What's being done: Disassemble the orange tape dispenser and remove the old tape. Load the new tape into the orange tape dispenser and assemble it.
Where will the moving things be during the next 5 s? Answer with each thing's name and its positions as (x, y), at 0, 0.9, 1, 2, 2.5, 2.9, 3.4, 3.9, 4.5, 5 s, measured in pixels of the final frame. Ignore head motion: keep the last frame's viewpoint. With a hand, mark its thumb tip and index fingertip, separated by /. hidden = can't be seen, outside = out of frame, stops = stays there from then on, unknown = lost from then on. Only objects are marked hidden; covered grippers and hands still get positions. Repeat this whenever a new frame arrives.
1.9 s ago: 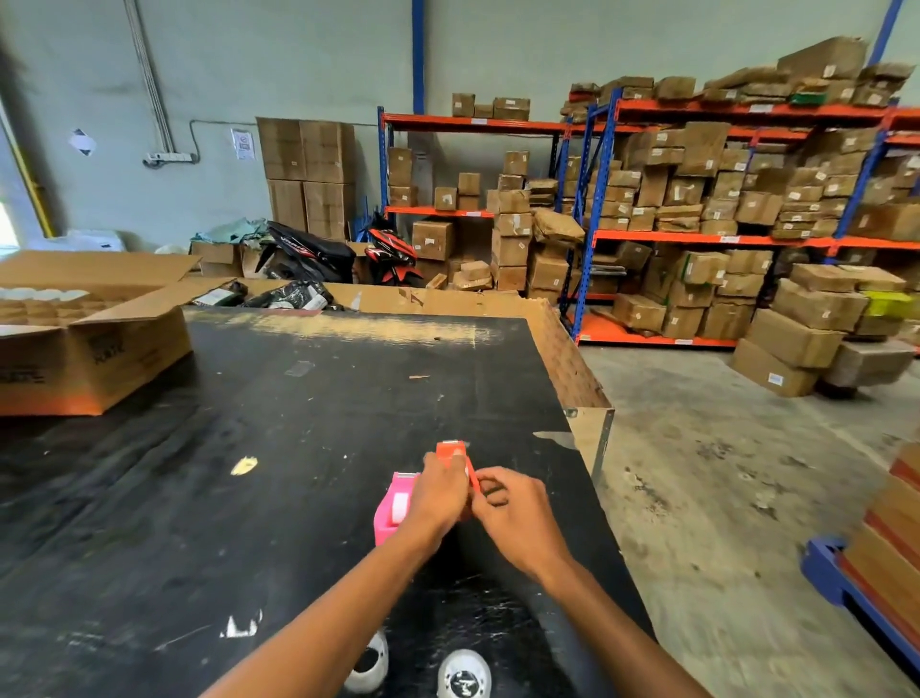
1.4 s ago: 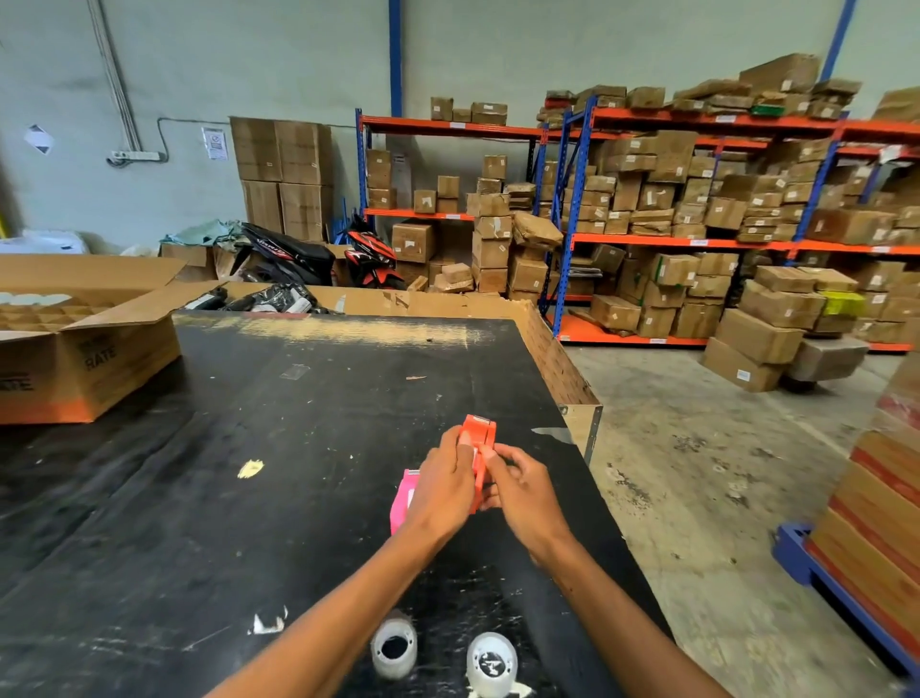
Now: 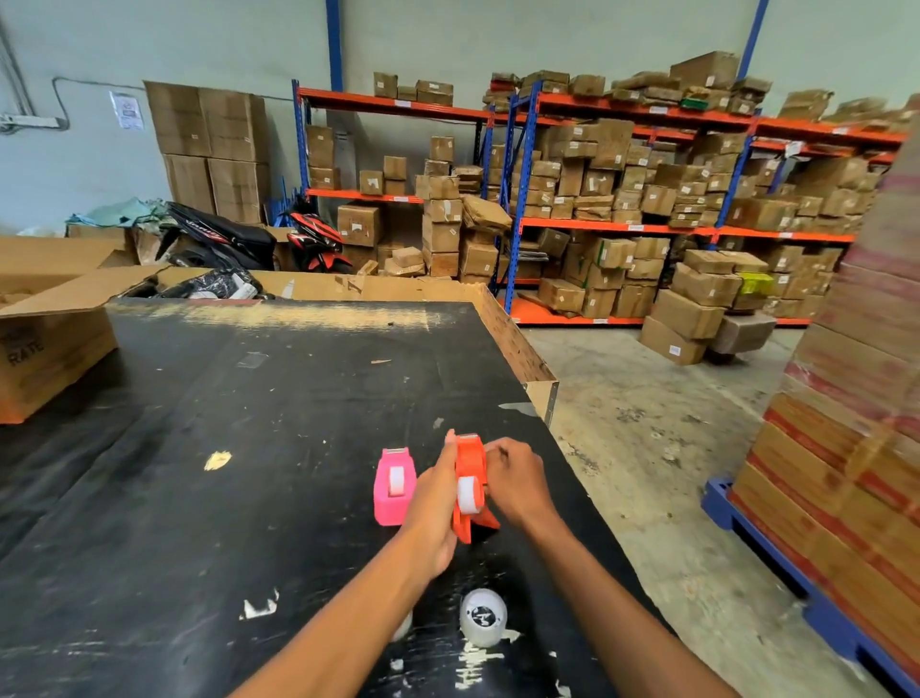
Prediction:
orange tape dispenser body: (467, 482) (421, 478) (420, 483) (415, 487) (377, 485) (378, 486) (399, 477) (388, 449) (387, 437) (390, 446)
orange dispenser side cover: (486, 504) (473, 504) (473, 504) (471, 502) (470, 501) (429, 472) (424, 486) (412, 464) (411, 448) (414, 457)
thin white used tape roll: (469, 494) (534, 592) (539, 597) stops
full clear tape roll: (483, 616) (483, 616) (483, 616) (430, 496) (392, 488) (390, 489) (408, 486) (394, 463) (396, 452) (399, 462)
left hand: (461, 437)/(491, 463) (414, 438)/(437, 463) (415, 455)/(433, 466) (421, 454)/(427, 445) (379, 455)/(387, 452) (380, 456)/(393, 452) (396, 451)/(409, 439) (383, 427)/(396, 411) (385, 411)/(388, 388) (388, 416)/(388, 392)
right hand: (493, 448)/(475, 459) (524, 609)/(531, 579) (528, 621)/(535, 581) (440, 508)/(428, 477) (455, 491)/(465, 494) (426, 458)/(416, 452) (419, 466)/(409, 446) (410, 442)/(395, 420) (406, 419)/(397, 390) (394, 468)/(387, 435)

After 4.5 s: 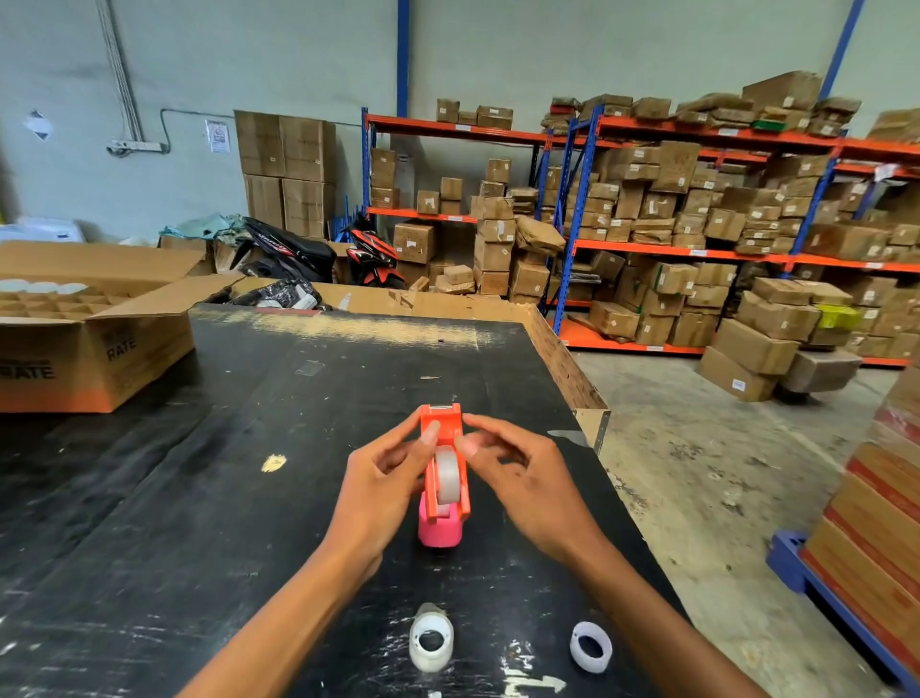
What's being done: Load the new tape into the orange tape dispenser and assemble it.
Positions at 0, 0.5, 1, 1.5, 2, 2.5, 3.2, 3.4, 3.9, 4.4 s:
orange tape dispenser body: (440, 459) (441, 469) (440, 495) (441, 505) (446, 514) (443, 511) (481, 496) (515, 496) (523, 498) (518, 504)
orange dispenser side cover: (463, 472) (465, 481) (465, 511) (465, 523) (469, 525) (462, 522) (496, 508) (527, 512) stops
full clear tape roll: (447, 475) (449, 485) (450, 504) (450, 513) (448, 524) (442, 527) (482, 502) (518, 502) (520, 509) (513, 507)
left hand: (439, 432)/(443, 409) (441, 437)/(442, 413) (440, 452)/(455, 441) (444, 460)/(460, 448) (467, 479)/(470, 453) (463, 491)/(462, 449) (488, 459)/(495, 460) (511, 459)/(519, 472) (518, 468)/(525, 490) (513, 465)/(526, 488)
right hand: (460, 442)/(452, 412) (446, 491)/(440, 457) (449, 488)/(447, 474) (452, 476)/(450, 473) (464, 434)/(464, 444) (468, 440)/(465, 446) (509, 466)/(497, 493) (528, 472)/(510, 500) (535, 469)/(521, 486) (529, 474)/(512, 491)

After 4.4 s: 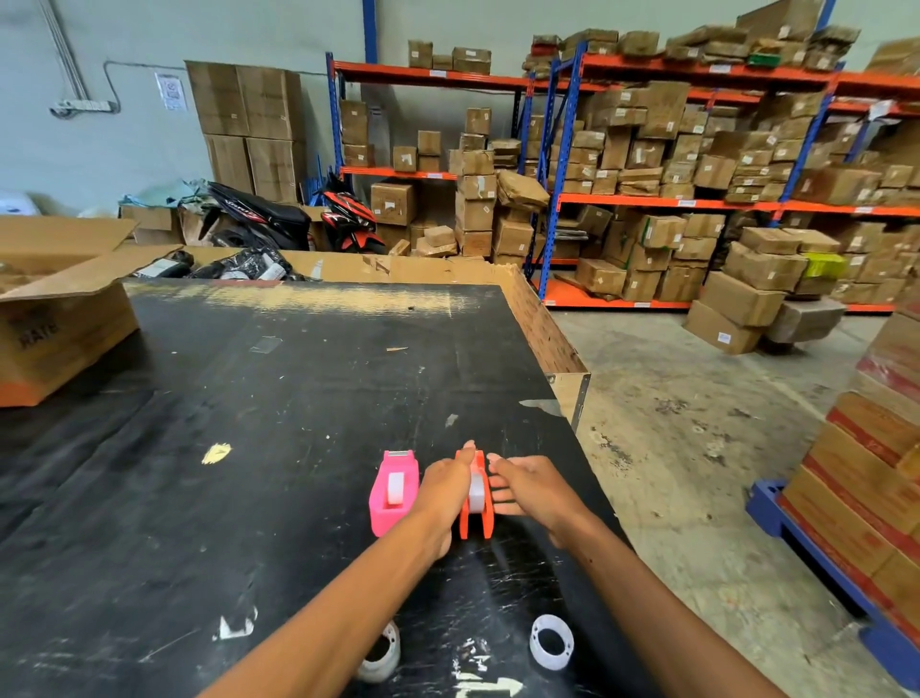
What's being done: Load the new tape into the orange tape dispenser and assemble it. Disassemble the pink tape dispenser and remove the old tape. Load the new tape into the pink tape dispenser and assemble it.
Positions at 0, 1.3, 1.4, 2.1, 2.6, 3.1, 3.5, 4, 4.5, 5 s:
orange tape dispenser body: (473, 492) (430, 502) stops
orange dispenser side cover: (487, 498) hidden hidden hidden hidden hidden hidden (468, 518) stops
full clear tape roll: (476, 489) hidden hidden hidden hidden hidden hidden (455, 503) (455, 503) hidden
thin white used tape roll: (395, 488) (392, 484) (393, 464) (418, 477) (424, 500) (411, 513) (435, 545) (454, 657) stops
full clear tape roll: (379, 653) (379, 653) (379, 653) (379, 653) (379, 653) (379, 653) (379, 653) (379, 653) (367, 538) (375, 523)
small clear plastic spindle: hidden hidden hidden hidden (410, 507) (396, 518) (388, 523) (350, 531) (324, 543) (353, 527)
left hand: (473, 446)/(490, 468) (399, 527)/(392, 470) (397, 527)/(392, 473) (409, 462)/(422, 496) (408, 495)/(429, 511) (396, 510)/(413, 503) (377, 519)/(387, 513) (338, 524)/(352, 514) (314, 541)/(325, 533) (346, 524)/(375, 520)
right hand: (490, 456)/(473, 474) (402, 477)/(402, 461) (394, 475)/(403, 459) (403, 496)/(407, 457) (418, 522)/(419, 487) (415, 527)/(411, 508) (440, 552)/(434, 537) (384, 642)/(403, 605) (352, 574)/(361, 503) (366, 558)/(383, 446)

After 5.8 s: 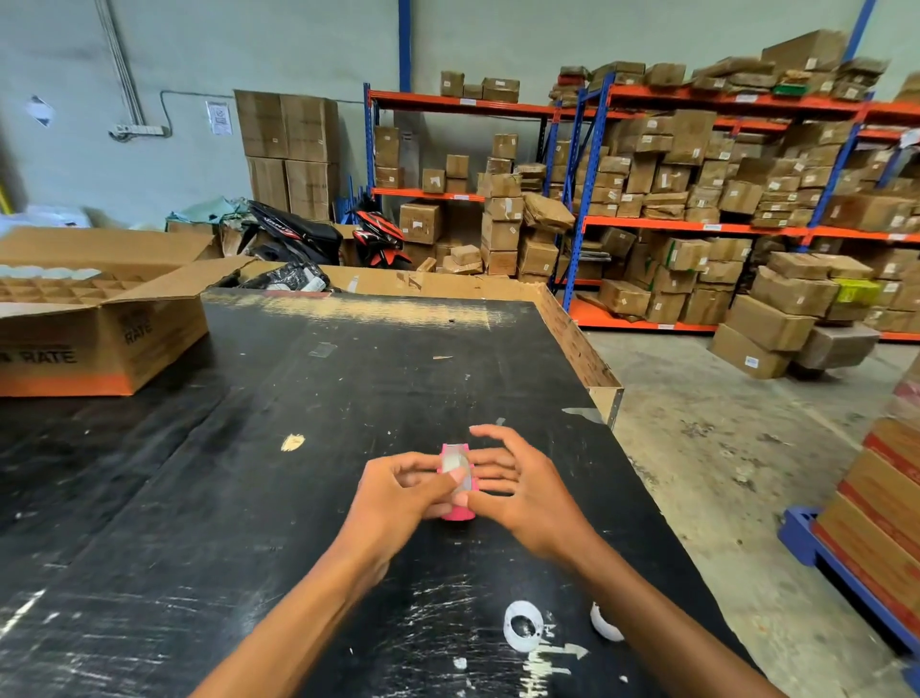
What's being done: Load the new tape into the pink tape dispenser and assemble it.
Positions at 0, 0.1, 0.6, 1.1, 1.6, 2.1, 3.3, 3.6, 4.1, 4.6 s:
full clear tape roll: (456, 469) (460, 461) (466, 448) (456, 467) (455, 471) stops
left hand: (462, 471)/(459, 468) (462, 467)/(455, 469) (433, 466)/(443, 451) (441, 472)/(447, 463) (439, 473)/(446, 461) (438, 475)/(451, 469) (459, 465)/(445, 485) stops
right hand: (453, 499)/(465, 432) (451, 491)/(461, 439) (454, 467)/(462, 443) (446, 479)/(448, 459) (448, 477)/(445, 466) (458, 452)/(460, 467) (447, 434)/(457, 449) (453, 441)/(459, 446) (450, 443)/(452, 445) (457, 446)/(454, 448)

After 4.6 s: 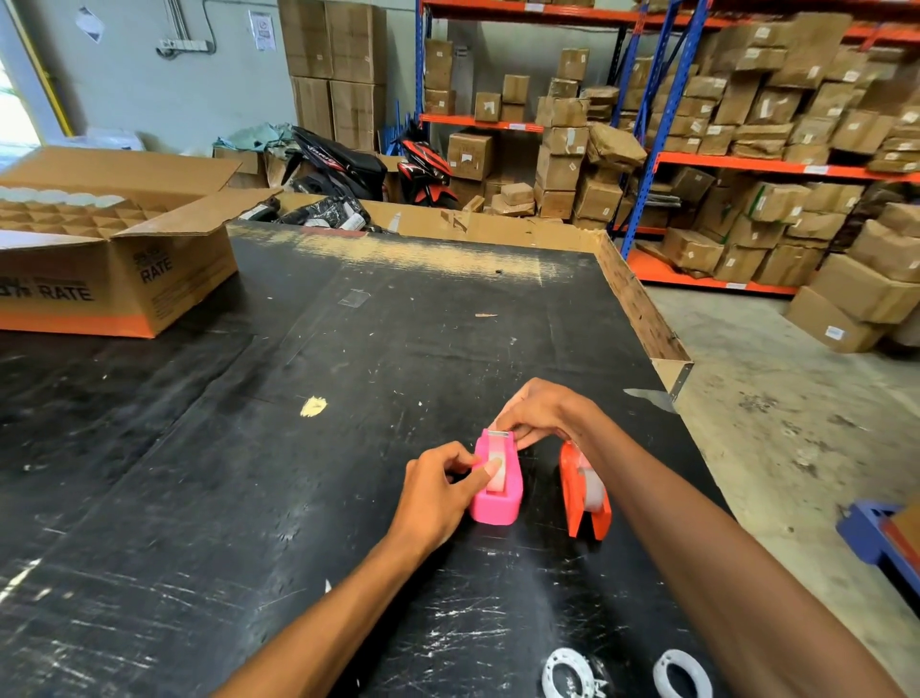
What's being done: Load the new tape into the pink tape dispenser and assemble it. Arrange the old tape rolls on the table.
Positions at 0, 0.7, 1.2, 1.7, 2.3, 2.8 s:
thin white used tape roll: (681, 676) (681, 676) (681, 676) (661, 675) (434, 490) (436, 498)
thin white used tape roll: (568, 676) (568, 676) (568, 676) (554, 661) (371, 491) (375, 491)
left hand: (498, 464)/(486, 476) (498, 470)/(478, 435) (616, 651)/(591, 580) outside/(561, 637) (373, 499)/(376, 472) (384, 502)/(389, 450)
right hand: (498, 431)/(494, 433) (581, 439)/(576, 450) (687, 672)/(667, 603) outside/(644, 657) (427, 508)/(432, 466) (432, 511)/(432, 462)

